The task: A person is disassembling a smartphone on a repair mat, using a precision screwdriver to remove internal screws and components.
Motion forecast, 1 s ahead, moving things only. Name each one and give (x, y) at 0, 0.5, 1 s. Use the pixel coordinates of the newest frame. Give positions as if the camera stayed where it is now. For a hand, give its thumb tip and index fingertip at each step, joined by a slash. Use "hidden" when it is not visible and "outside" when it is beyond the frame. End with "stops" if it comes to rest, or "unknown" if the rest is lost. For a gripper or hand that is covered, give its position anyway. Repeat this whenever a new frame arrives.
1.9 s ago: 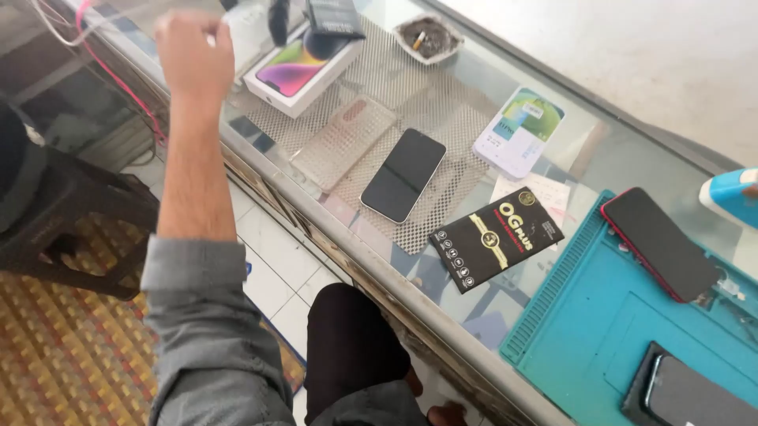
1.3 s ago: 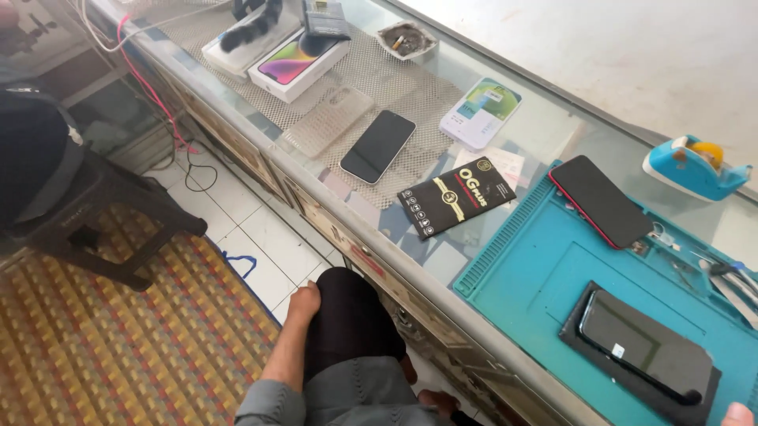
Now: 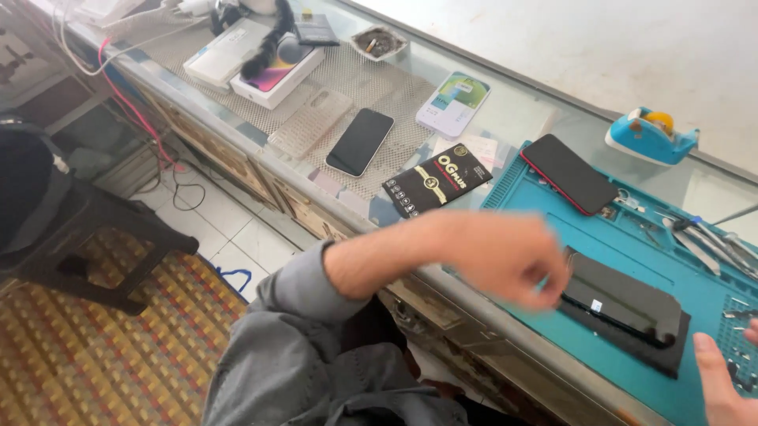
left hand: (548, 299)/(539, 306) (612, 282)/(643, 236) (569, 303)/(591, 259)

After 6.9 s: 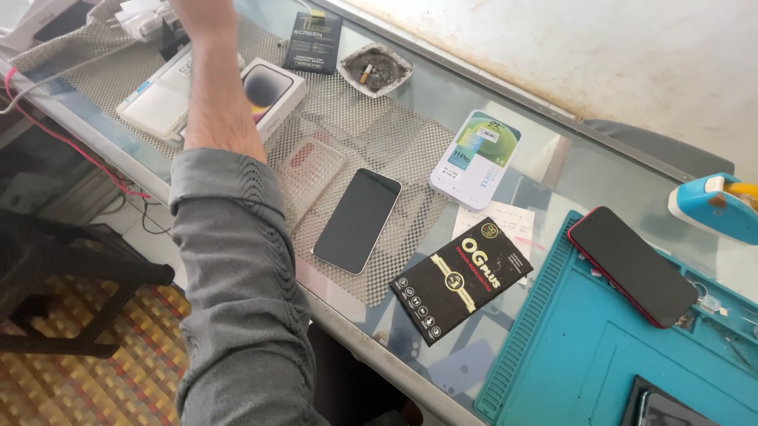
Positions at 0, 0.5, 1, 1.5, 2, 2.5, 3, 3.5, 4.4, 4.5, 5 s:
black smartphone with loose screen and small white sticker: (678, 413) (678, 413) (678, 413) (678, 413) (678, 413) (648, 415) (645, 412) stops

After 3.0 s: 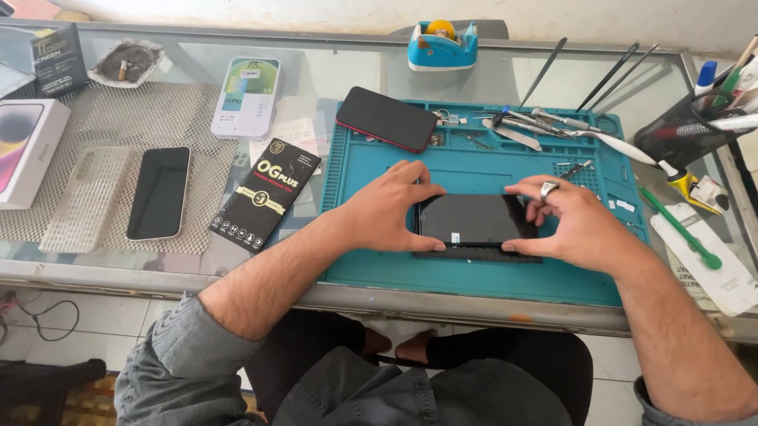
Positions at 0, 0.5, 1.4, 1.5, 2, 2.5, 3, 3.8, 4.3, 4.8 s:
left hand: (442, 250)/(444, 194) (434, 248)/(443, 192) (436, 247)/(441, 192) (437, 246)/(440, 192) (438, 241)/(440, 190) (446, 244)/(443, 191) (448, 240)/(441, 192) (451, 202)/(444, 197) stops
right hand: (508, 248)/(502, 195) (508, 245)/(504, 195) (512, 249)/(512, 192) (511, 248)/(511, 190) (510, 244)/(511, 188) (512, 245)/(512, 190) (514, 242)/(511, 193) (517, 203)/(512, 190) (515, 207)/(511, 190) (525, 248)/(530, 226)

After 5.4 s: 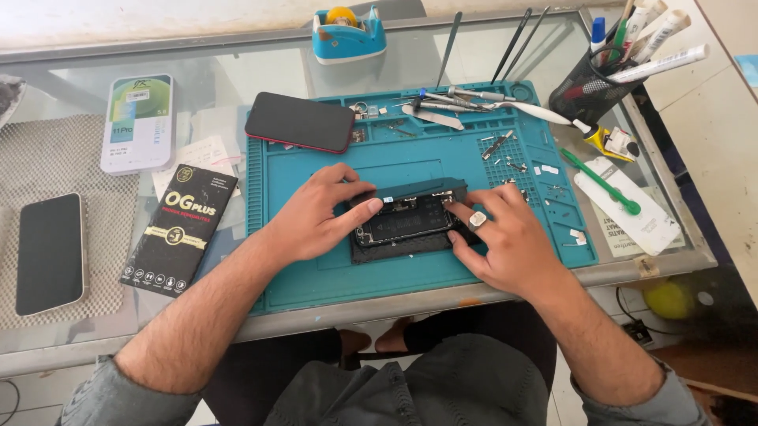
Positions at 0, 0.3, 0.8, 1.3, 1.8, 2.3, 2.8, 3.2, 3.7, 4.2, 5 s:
black smartphone with loose screen and small white sticker: (405, 213) (405, 213) (406, 214) (408, 212) (407, 212) (407, 212) (404, 211) (396, 211) (391, 211) stops
small black phone component: hidden hidden hidden (514, 199) (512, 196) (530, 184) (436, 231) hidden hidden hidden hidden
right hand: (452, 231)/(447, 208) (449, 232)/(445, 211) (446, 234)/(448, 210) (534, 211)/(533, 193) (524, 207)/(535, 208) (544, 184)/(539, 187) (452, 231)/(449, 236) (409, 223)/(405, 214) (406, 211)/(410, 212) (401, 209)/(406, 213) (398, 206)/(416, 223)

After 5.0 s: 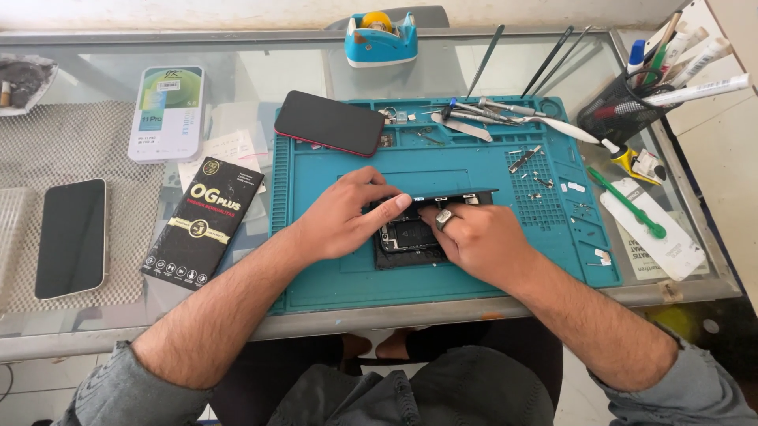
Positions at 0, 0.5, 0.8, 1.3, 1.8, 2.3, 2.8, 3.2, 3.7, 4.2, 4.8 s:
right hand: (429, 214)/(445, 232) (432, 215)/(437, 224) (438, 215)/(425, 213) (432, 215)/(419, 215) (424, 216)/(432, 227) (443, 214)/(438, 209) (432, 217)/(428, 207) (431, 219)/(427, 207) (435, 215)/(428, 207) (430, 217)/(428, 211) (435, 219)/(415, 209)

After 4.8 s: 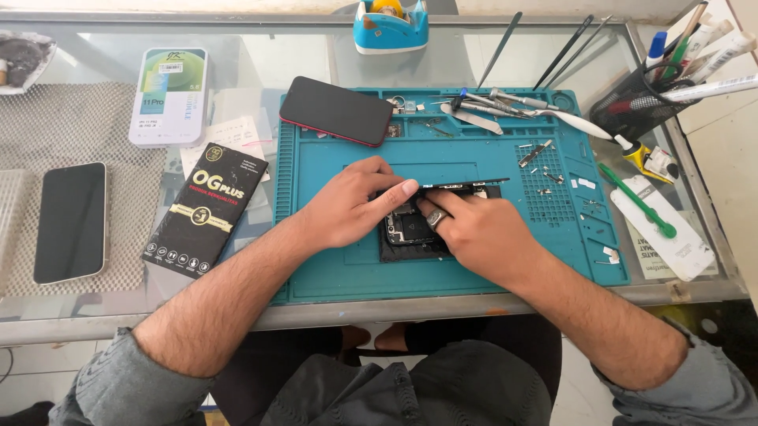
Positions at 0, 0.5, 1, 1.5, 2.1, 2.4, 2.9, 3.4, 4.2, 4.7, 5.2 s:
right hand: (443, 211)/(423, 202) (444, 213)/(420, 202) (441, 213)/(421, 204) (444, 211)/(435, 207) (445, 210)/(442, 203) (440, 209)/(438, 202) (440, 208)/(438, 202) (441, 209)/(435, 203) (438, 210)/(427, 205) (438, 210)/(429, 206) (439, 209)/(438, 213)

